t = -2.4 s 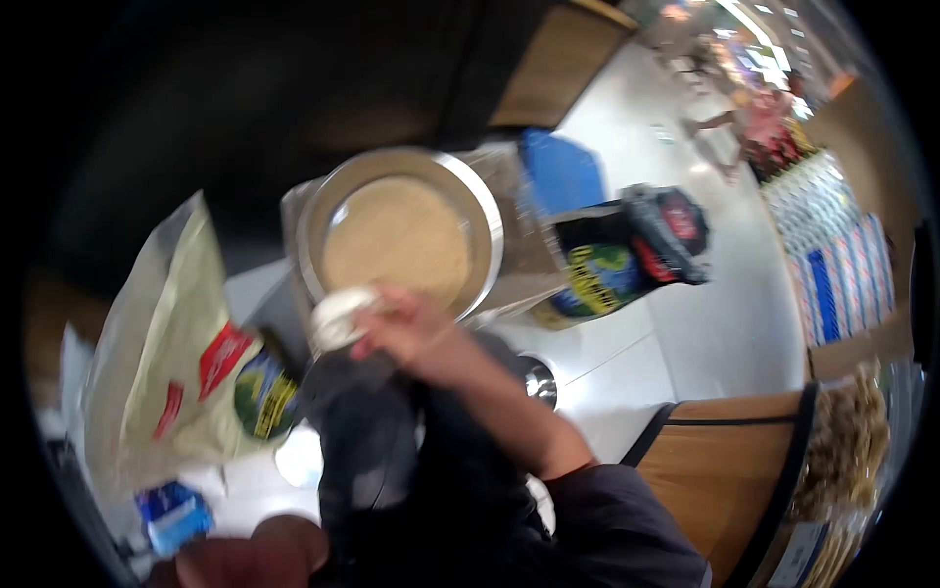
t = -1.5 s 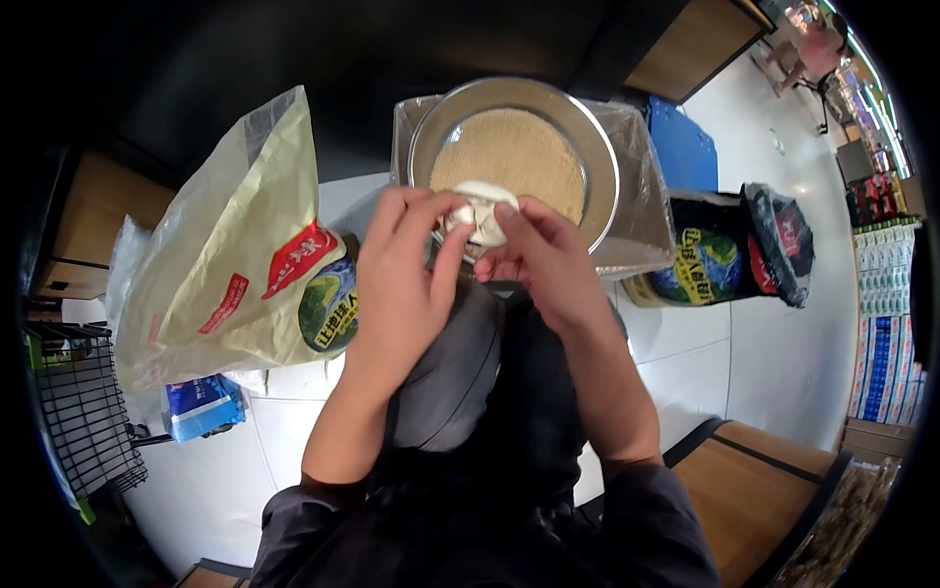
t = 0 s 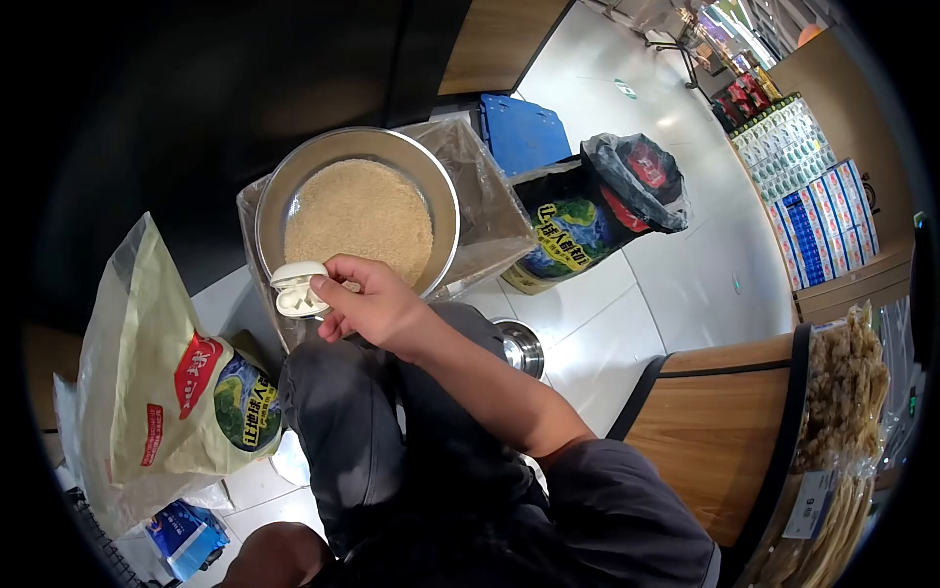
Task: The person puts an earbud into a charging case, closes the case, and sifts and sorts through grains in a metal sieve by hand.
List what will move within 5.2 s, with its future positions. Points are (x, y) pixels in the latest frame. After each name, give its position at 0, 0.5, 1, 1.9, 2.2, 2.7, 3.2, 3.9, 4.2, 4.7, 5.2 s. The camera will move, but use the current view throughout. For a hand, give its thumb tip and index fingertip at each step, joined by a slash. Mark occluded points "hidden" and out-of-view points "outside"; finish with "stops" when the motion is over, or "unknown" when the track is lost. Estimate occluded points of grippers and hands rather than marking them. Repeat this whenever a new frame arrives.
white earbud charging case: hidden hidden (299, 297) (306, 291) (310, 285) (301, 311) (314, 345) (316, 350) (318, 351) (318, 346) (315, 343)
white earbud: hidden hidden hidden hidden (524, 457) (290, 322) (306, 346) (315, 345) (316, 343) (317, 336) (308, 334)

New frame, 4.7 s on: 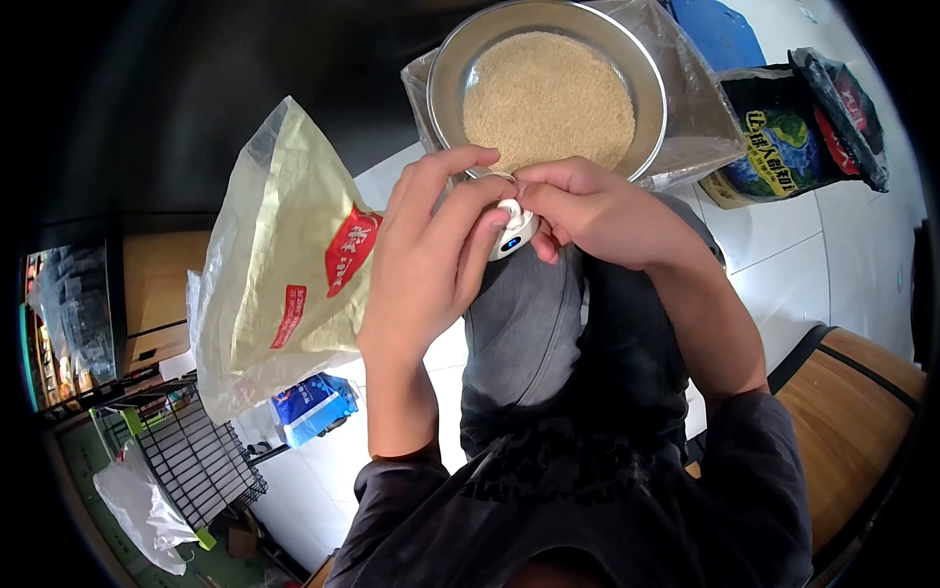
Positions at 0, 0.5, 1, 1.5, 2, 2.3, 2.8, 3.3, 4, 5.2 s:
white earbud charging case: (510, 225) (506, 221) (509, 219) (488, 228) (469, 275) (458, 335) (463, 424) (465, 470) hidden (486, 459)
white earbud: (510, 212) (499, 208) (508, 210) (497, 226) hidden hidden hidden hidden hidden hidden
left hand: (501, 218)/(500, 193) (499, 218)/(490, 193) (503, 220)/(490, 199) (518, 256)/(482, 200) (498, 306)/(454, 250) (481, 352)/(437, 315) (470, 460)/(470, 448) (481, 465)/(482, 460) (495, 484)/(492, 468) (496, 467)/(477, 442)
right hand: (523, 196)/(521, 229) (513, 192)/(511, 224) (517, 195)/(505, 220) (512, 229)/(499, 239) (494, 275)/(477, 271) (500, 307)/(483, 290) outside unknown

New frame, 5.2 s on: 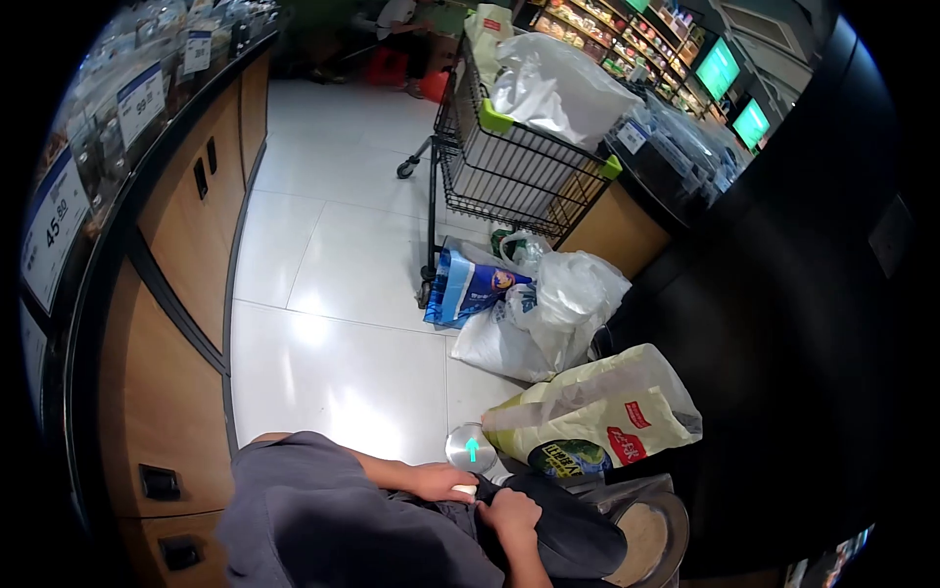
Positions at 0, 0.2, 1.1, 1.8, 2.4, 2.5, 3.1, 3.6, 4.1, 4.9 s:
left hand: (471, 502)/(476, 484) (467, 503)/(480, 486) (476, 511)/(480, 508) (470, 522)/(468, 517) (456, 490)/(459, 484) (478, 485)/(480, 479) (469, 458)/(461, 451) (450, 460)/(460, 463) (579, 452)/(581, 451) (611, 554)/(615, 555)
right hand: (476, 505)/(500, 505) (486, 505)/(508, 504) (489, 508)/(503, 508) (495, 497)/(509, 500) (594, 502)/(599, 504) (595, 501)/(599, 503) (599, 490)/(600, 494) (610, 502)/(609, 504) (643, 555)/(640, 559) (643, 554)/(644, 554)

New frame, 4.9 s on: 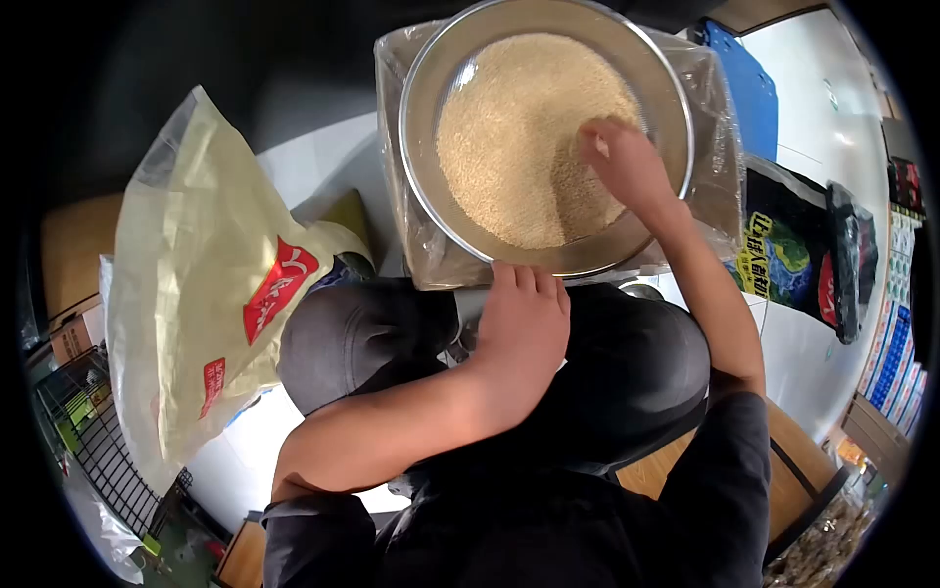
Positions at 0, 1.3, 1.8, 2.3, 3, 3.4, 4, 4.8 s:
left hand: (540, 323)/(552, 282) (478, 348)/(497, 311) (473, 346)/(490, 308) (475, 346)/(490, 309) (476, 346)/(490, 310) (483, 345)/(495, 311) (546, 346)/(554, 317) (418, 119)/(399, 95)
right hand: (585, 145)/(587, 135) (472, 141)/(460, 160) (579, 55)/(563, 49) (494, 144)/(489, 180) (617, 48)/(591, 45) (588, 94)/(560, 117) (585, 43)/(564, 52) (690, 136)/(694, 138)

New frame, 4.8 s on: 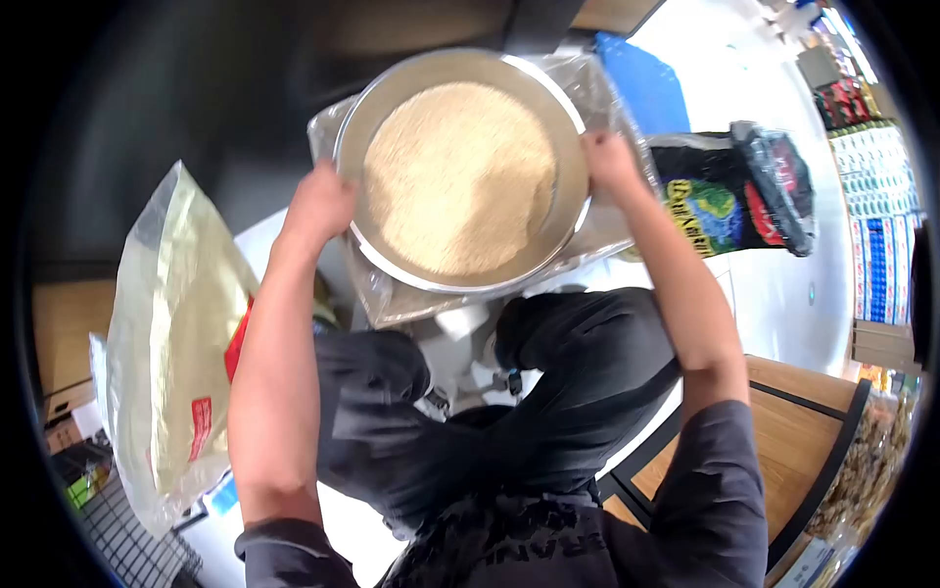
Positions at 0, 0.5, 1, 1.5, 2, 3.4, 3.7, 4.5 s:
round metal sieve with grains: (461, 173) (459, 175) (476, 183) (471, 189) (486, 179) (535, 168) (535, 167) (525, 153)
left hand: (347, 181)/(331, 165) (345, 178)/(336, 179) (351, 156)/(330, 161) (350, 171)/(332, 169) (539, 200)/(545, 196) (534, 203)/(537, 196) (535, 200)/(539, 196) (558, 202)/(556, 191)
right hand: (582, 136)/(590, 137) (576, 134)/(586, 150) (591, 126)/(606, 149) (579, 132)/(594, 155) (581, 138)/(584, 153) (591, 138)/(596, 153) (592, 140)/(597, 155) (584, 194)/(583, 184)

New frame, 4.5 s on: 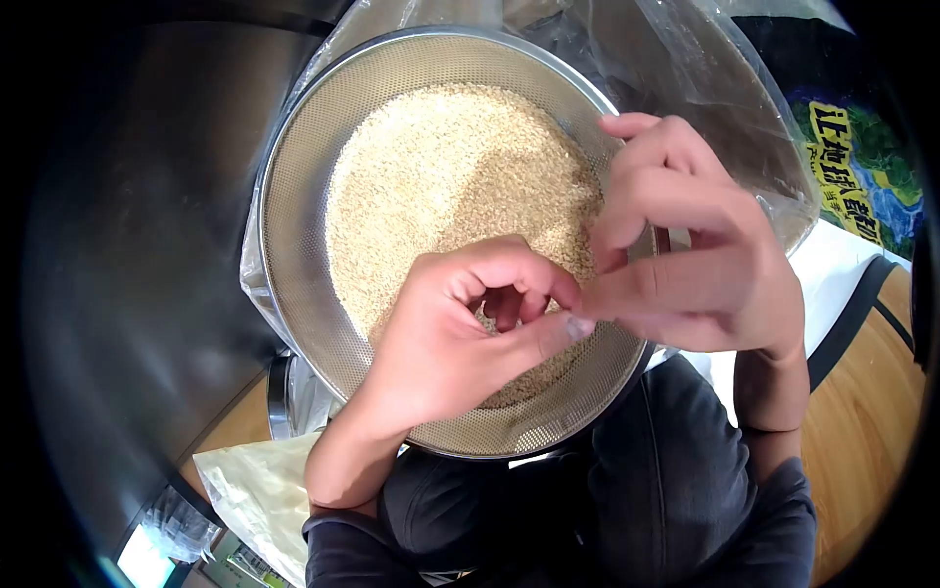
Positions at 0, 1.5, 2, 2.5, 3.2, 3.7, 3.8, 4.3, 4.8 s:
round metal sieve with grains: (461, 243) (482, 241) (481, 243) (474, 242) (463, 256) (433, 277) (439, 270) (425, 287) (434, 274)
left hand: (571, 328)/(556, 317) (544, 267)/(556, 272) (401, 140)/(425, 131) (505, 138)/(533, 144) (394, 212)/(392, 180) (406, 380)/(400, 340) (357, 354)/(346, 319) (299, 344)/(260, 316) (293, 328)/(286, 318)
right hand: (628, 294)/(617, 286) (677, 155)/(659, 147) (676, 161)/(658, 152) (676, 171)/(657, 155) (660, 166)/(645, 155) (589, 160)/(577, 108) (578, 165)/(569, 117) (586, 120)/(596, 64) (581, 95)/(630, 114)

